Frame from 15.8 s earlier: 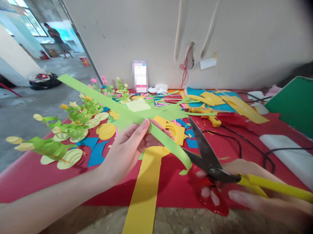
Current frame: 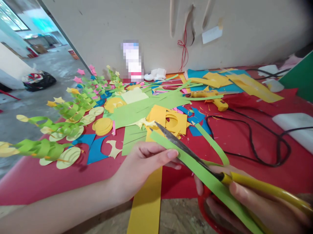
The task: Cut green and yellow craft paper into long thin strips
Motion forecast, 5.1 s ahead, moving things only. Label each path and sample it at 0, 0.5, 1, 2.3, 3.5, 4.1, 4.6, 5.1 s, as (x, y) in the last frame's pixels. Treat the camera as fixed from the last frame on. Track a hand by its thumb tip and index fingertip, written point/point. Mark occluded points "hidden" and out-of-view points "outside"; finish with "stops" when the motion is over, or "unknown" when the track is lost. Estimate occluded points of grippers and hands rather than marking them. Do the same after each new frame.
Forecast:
scissors with red and yellow handles: hidden hidden (228, 151) (267, 114) (275, 122) stops
long green paper strip: (201, 172) (201, 173) (197, 152) (176, 136) (181, 169) (192, 122) (177, 125) (151, 100)
left hand: (177, 152)/(183, 159) (177, 153)/(183, 158) (173, 148)/(178, 148) (156, 129)/(155, 130) (185, 160)/(182, 166) (158, 131)/(154, 140) (151, 116)/(157, 117) (168, 160)/(179, 164)

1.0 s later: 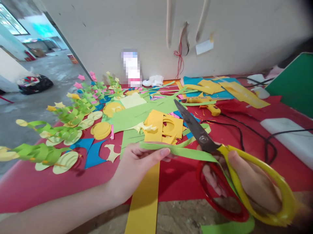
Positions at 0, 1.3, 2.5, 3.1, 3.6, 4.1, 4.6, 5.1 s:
scissors with red and yellow handles: (218, 152) (249, 119) (251, 127) stops
long green paper strip: (191, 153) (171, 139) (176, 168) (187, 126) (173, 129) (149, 105) (148, 103) (146, 102)
bunch of thin green paper strips: (164, 96) (164, 96) (164, 96) (164, 96) (164, 96) (164, 96) (164, 96) (157, 100)
left hand: (169, 151)/(173, 150) (153, 133)/(153, 133) (179, 161)/(177, 166) (155, 135)/(152, 143) (149, 121)/(155, 121) (165, 163)/(175, 166) (166, 162)/(176, 166) (166, 168)/(179, 172)
right hand: (223, 149)/(216, 189) (233, 117)/(218, 130) (195, 139)/(197, 142) (236, 107)/(244, 91) (175, 127)/(168, 127) (153, 107)/(152, 104) (156, 101)/(155, 97) (155, 103)/(156, 100)

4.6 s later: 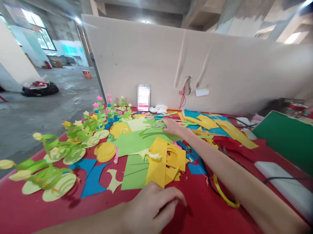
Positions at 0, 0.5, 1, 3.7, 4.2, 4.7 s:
bunch of thin green paper strips: (165, 126) (162, 127) (177, 113) (179, 99) (184, 102) (176, 93)
left hand: (175, 199)/(184, 206) (174, 207)/(187, 213) (174, 208)/(187, 214) unknown
right hand: (161, 128)/(161, 125) (161, 130)/(161, 127) (168, 102)/(168, 109) (174, 91)/(174, 91) (184, 85)/(182, 86) (181, 67)/(176, 74)

